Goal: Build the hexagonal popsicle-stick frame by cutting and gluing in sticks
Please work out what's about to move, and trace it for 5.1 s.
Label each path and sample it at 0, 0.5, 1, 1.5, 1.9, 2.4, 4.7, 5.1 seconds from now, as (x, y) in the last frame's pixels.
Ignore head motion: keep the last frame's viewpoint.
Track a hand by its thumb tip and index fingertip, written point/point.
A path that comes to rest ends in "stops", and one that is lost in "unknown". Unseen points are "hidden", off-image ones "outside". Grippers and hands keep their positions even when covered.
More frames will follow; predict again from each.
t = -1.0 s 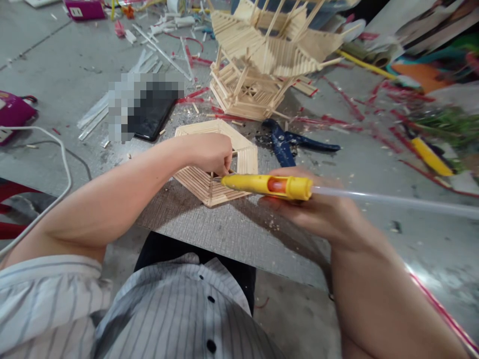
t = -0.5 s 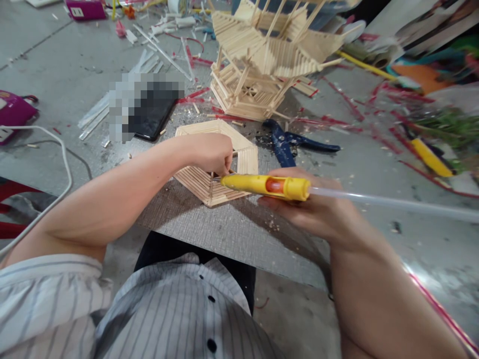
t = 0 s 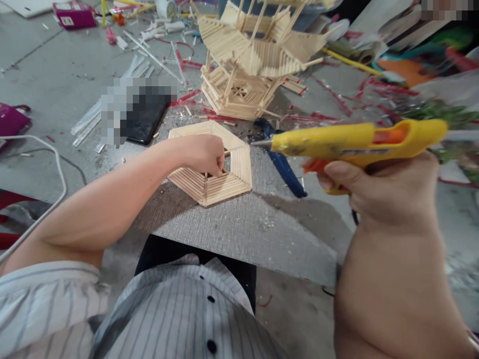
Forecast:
yellow hot glue gun: hidden hidden (459, 101) outside hidden hidden (433, 137) (391, 150)
left hand: (218, 175)/(214, 177) (218, 175)/(214, 177) (219, 175)/(214, 176) (218, 173)/(212, 176) (217, 173)/(212, 176) (218, 173)/(212, 175) (224, 169)/(204, 173) (222, 173)/(203, 174)
right hand: (315, 164)/(321, 162) (369, 117)/(374, 116) (407, 112)/(385, 114) (400, 112)/(381, 113) (400, 112)/(385, 112) (396, 112)/(384, 110) (386, 142)/(385, 135) (371, 151)/(370, 141)

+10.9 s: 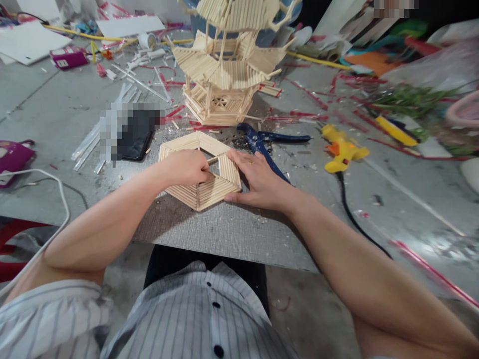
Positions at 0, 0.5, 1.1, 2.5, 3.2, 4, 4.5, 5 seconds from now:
hexagonal wooden stick frame: (199, 171) (199, 170) (198, 170) (192, 175) stops
left hand: (211, 177)/(198, 183) (204, 155)/(198, 160) (193, 156)/(192, 159) (198, 153)/(189, 162) (194, 145)/(189, 149) (192, 146)/(189, 150) (192, 144)/(188, 150) (194, 144)/(193, 144)
right hand: (223, 201)/(223, 153) (224, 200)/(224, 152) (233, 174)/(228, 155) (231, 182)/(224, 169) (240, 168)/(232, 164) (245, 119)/(245, 121) (241, 116)/(248, 122) (295, 120)/(281, 117)

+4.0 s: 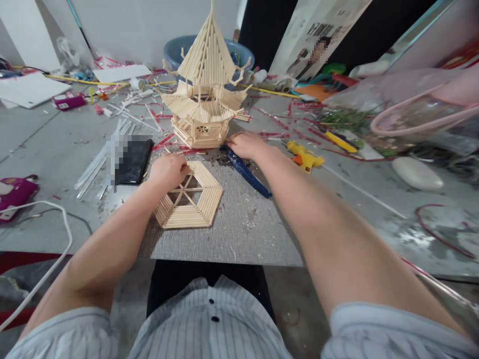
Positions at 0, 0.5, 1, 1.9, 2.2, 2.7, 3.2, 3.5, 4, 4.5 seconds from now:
wooden stick pagoda model: (204, 92) (204, 92) (204, 92) (204, 92) (204, 92) (204, 92) (206, 91) (207, 82) (230, 76) (231, 73)
thin wooden stick: hidden hidden (251, 133) (221, 175) (221, 176) (200, 147) stops
left hand: (185, 168)/(183, 171) (185, 167)/(182, 172) (187, 167)/(185, 166) (208, 179)/(206, 181) (209, 179)/(206, 181) (192, 155)/(190, 156) (192, 156)/(187, 165) (190, 155)/(186, 164) (191, 157)/(182, 167) (190, 157)/(183, 168)
right hand: (227, 143)/(228, 143) (223, 140)/(230, 144) (265, 143)/(255, 141) (228, 174)/(226, 175) (229, 173)/(228, 175) (227, 143)/(220, 136) (208, 112)/(209, 107) (215, 102)/(213, 95) (244, 91)/(243, 89) (251, 87)/(251, 91)

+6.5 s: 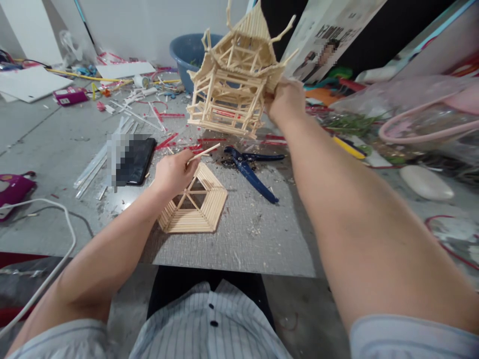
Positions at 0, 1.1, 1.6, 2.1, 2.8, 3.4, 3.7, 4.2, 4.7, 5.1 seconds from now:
wooden stick pagoda model: (236, 76) (250, 73) (244, 73) (226, 74) (208, 88) (205, 85) stops
thin wooden stick: (204, 153) (204, 154) (203, 154) (204, 155) (204, 154) (201, 149) (205, 157) (205, 155) (207, 179) (205, 180)
left hand: (196, 160)/(188, 171) (196, 161)/(188, 171) (196, 161)/(188, 171) (197, 163)/(191, 171) (197, 161)/(191, 168) (194, 159)/(192, 159) (199, 163)/(197, 167) (201, 164)/(197, 170) (209, 186)/(200, 195) (205, 185)/(195, 194)
right hand: (267, 96)/(265, 89) (272, 103)/(274, 98) (267, 97)/(266, 92) (246, 99)/(247, 95) (218, 116)/(219, 110) (214, 111)/(216, 105) (236, 165)/(242, 166) (237, 175)/(243, 175) (237, 176)/(242, 174) (229, 186)/(221, 181)

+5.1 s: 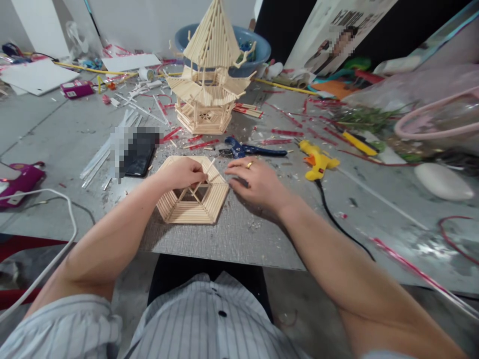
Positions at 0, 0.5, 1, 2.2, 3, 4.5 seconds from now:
blue cutting pliers: (243, 151) (243, 151) (243, 151) (248, 161) (250, 140) hidden
thin wooden stick: (206, 174) (209, 169) (210, 172) (204, 156) (221, 171) (211, 158)
left hand: (206, 178)/(196, 186) (210, 177)/(201, 185) (210, 179)/(201, 187) (207, 166)/(203, 171) (226, 182)/(210, 184) (215, 164)/(214, 164)
right hand: (230, 179)/(223, 175) (245, 164)/(251, 154) (239, 173)/(252, 167) (238, 170)/(253, 156) (256, 143)/(258, 159) unknown

